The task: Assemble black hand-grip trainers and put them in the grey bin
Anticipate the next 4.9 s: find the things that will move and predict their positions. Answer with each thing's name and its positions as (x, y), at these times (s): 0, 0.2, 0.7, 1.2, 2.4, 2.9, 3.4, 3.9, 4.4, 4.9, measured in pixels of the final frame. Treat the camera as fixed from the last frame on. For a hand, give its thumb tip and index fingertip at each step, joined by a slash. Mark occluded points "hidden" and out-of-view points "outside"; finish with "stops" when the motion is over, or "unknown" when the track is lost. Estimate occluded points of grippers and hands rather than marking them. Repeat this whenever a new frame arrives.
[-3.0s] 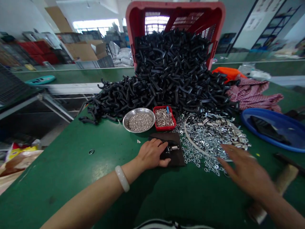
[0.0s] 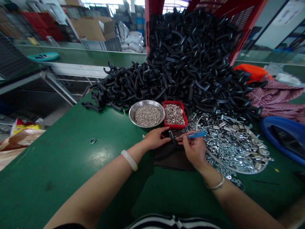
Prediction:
small blue-handled tool: (194, 135) (195, 135) (191, 134) (188, 129) (183, 134) (178, 106) stops
left hand: (170, 139)/(169, 127) (171, 139)/(169, 127) (170, 140)/(169, 127) (170, 138)/(169, 127) (171, 139)/(170, 127) (165, 129)/(164, 123) (150, 118)/(150, 117) (160, 124)/(159, 123) (172, 136)/(173, 135) (173, 137)/(173, 136)
right hand: (183, 135)/(186, 135) (184, 134)/(187, 134) (181, 136)/(182, 135) (178, 133)/(182, 130) (175, 132)/(176, 129) (173, 114)/(176, 115) unknown

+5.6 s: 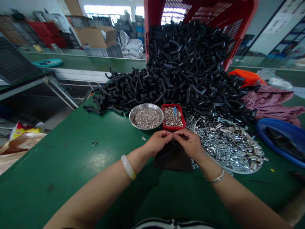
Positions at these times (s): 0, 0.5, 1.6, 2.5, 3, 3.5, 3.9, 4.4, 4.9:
black hand-grip trainer: (171, 146) (171, 146) (166, 146) (176, 144) (176, 144) (179, 147) stops
wooden-handled hammer: hidden hidden hidden hidden hidden outside (218, 168) (213, 165) (230, 151)
left hand: (174, 137)/(173, 140) (170, 138)/(172, 139) (168, 139)/(168, 139) (174, 141)/(172, 141) (169, 143)/(175, 138) (172, 153)/(176, 143) (169, 152)/(175, 143) stops
right hand: (174, 135)/(173, 135) (176, 139)/(175, 140) (176, 149)/(171, 143) (180, 155)/(174, 146) (199, 156)/(194, 144) outside (242, 205)/(236, 180) (237, 194)/(224, 170) (243, 190)/(239, 164)

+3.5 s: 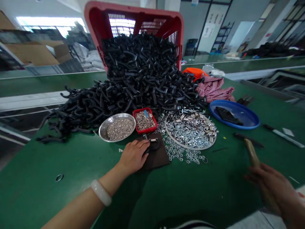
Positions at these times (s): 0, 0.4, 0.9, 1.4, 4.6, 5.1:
black hand-grip trainer: (149, 145) (148, 147) (147, 148) (146, 146) (113, 159) (113, 159)
wooden-handled hammer: (256, 164) (187, 150) (185, 150) (193, 133) (233, 154) (233, 154)
curved black plastic handle: hidden hidden hidden hidden (146, 138) (151, 146)
left hand: (147, 153)/(150, 143) (145, 153)/(149, 143) (145, 153)/(149, 144) (145, 153)/(150, 143) (150, 126)/(154, 124) (150, 148)/(148, 144)
right hand: (246, 165)/(242, 157) (204, 173)/(197, 155) (198, 166)/(188, 151) (200, 162)/(196, 142) unknown

